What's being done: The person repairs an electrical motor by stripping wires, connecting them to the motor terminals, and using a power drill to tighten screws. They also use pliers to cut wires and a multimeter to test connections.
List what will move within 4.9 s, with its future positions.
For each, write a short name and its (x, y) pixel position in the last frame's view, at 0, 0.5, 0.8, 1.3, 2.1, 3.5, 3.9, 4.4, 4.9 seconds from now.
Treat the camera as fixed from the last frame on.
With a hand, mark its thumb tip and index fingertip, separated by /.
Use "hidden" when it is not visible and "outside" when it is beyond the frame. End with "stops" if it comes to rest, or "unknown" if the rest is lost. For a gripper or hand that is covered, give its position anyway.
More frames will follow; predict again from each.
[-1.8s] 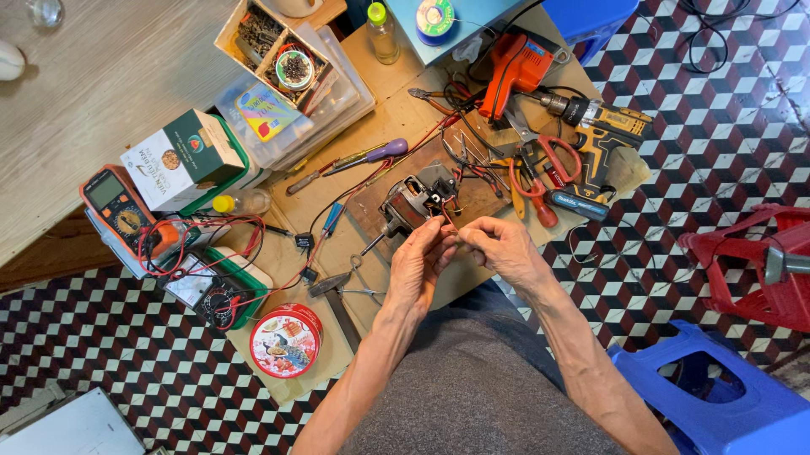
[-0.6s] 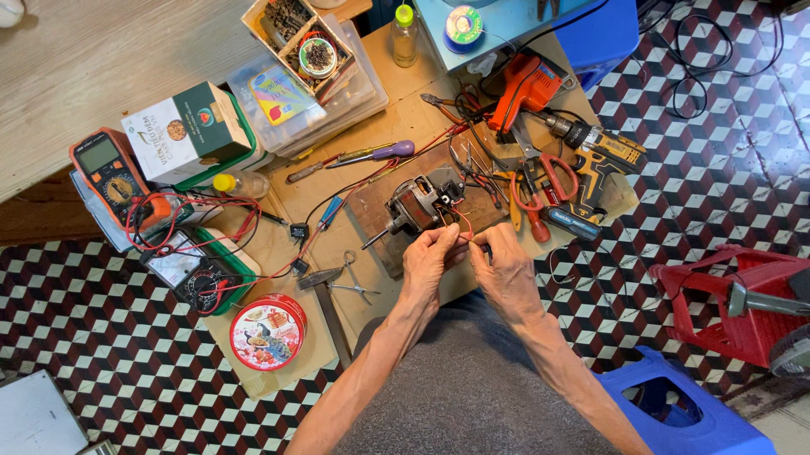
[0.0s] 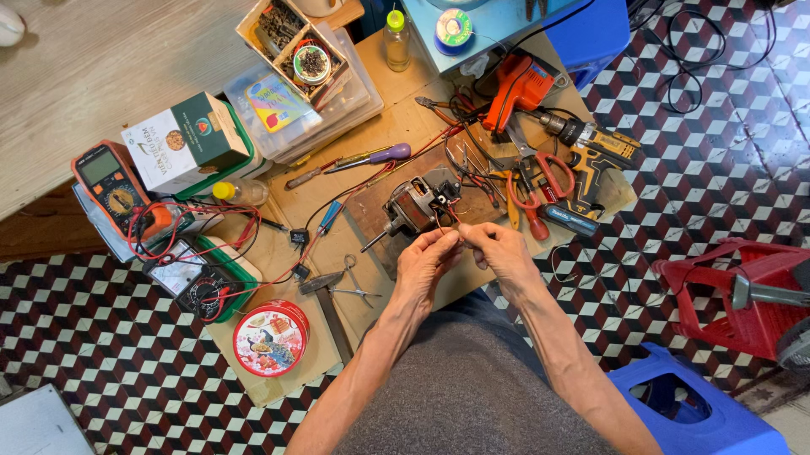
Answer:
left hand: (449, 235)/(451, 232) (455, 239)/(457, 239) (458, 238)/(457, 238) (453, 232)/(448, 235) (439, 238)/(434, 238) (446, 235)/(454, 239) (437, 244)/(446, 253) (433, 237)/(450, 237) (428, 241)/(439, 239)
right hand: (469, 227)/(465, 242) (469, 243)/(464, 250) (469, 244)/(465, 247) (463, 244)/(469, 246) (457, 226)/(460, 231) (482, 264)/(476, 256) (480, 240)/(475, 237) (458, 251)/(461, 237) (441, 255)/(441, 250)

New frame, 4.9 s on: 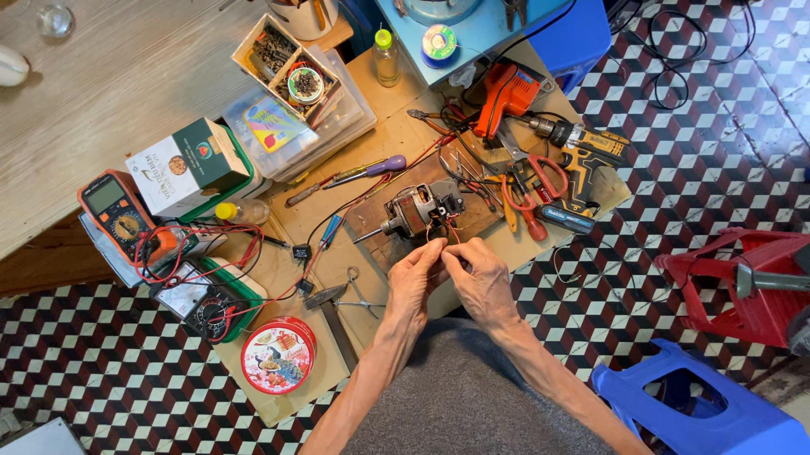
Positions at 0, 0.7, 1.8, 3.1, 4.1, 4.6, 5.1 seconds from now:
right hand: (445, 257)/(445, 252) (496, 258)/(489, 250) (475, 244)/(472, 241) (469, 244)/(466, 243) (449, 253)/(457, 237) (448, 253)/(455, 243) (452, 249)/(459, 250)

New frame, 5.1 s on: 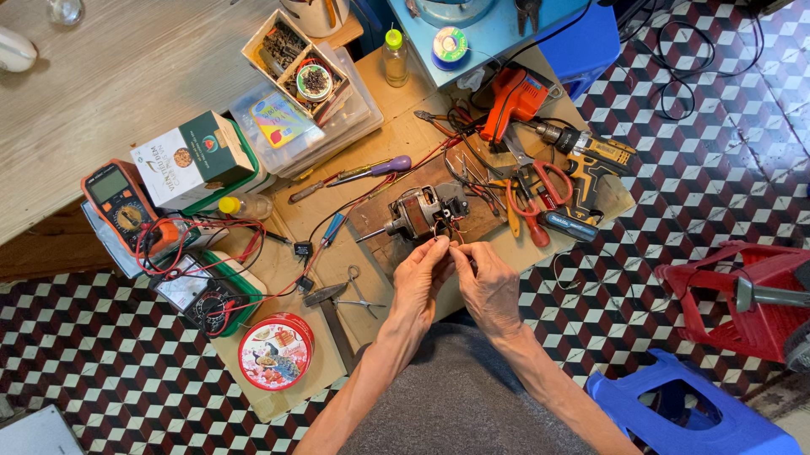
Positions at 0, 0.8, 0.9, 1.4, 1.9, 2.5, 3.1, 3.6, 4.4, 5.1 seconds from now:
thin orange motor lead wire: (459, 235) (465, 239) (466, 235) (469, 241) (468, 238) (463, 221) (455, 218) (455, 217) (458, 215) (465, 223)
left hand: (440, 242)/(445, 239) (459, 252)/(461, 230) (463, 247)/(462, 229) (464, 250)/(466, 238) (465, 247)/(466, 236) (447, 224)/(449, 219) (446, 223)/(447, 216) (447, 223)/(450, 217) (454, 229)/(451, 222) (459, 231)/(456, 224)
right hand: (454, 251)/(461, 252) (472, 243)/(472, 245) (475, 240)/(471, 242) (477, 248)/(473, 244) (475, 247)/(477, 234) (478, 227)/(475, 217) (464, 225)/(465, 212) (462, 223)/(460, 210) (463, 222)/(462, 212) (472, 218)/(470, 229)

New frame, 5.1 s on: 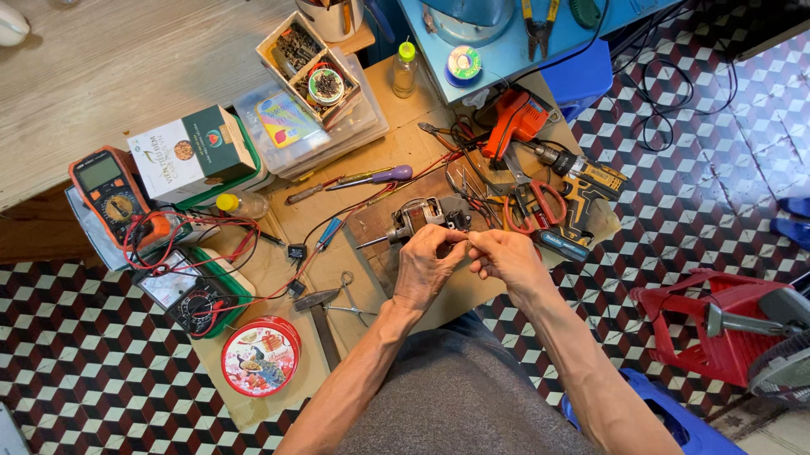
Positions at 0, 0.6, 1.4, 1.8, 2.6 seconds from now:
right hand: (475, 232)/(471, 243) (486, 251)/(475, 234) (483, 235)/(482, 230) (491, 247)/(476, 233) (491, 248)/(477, 236)

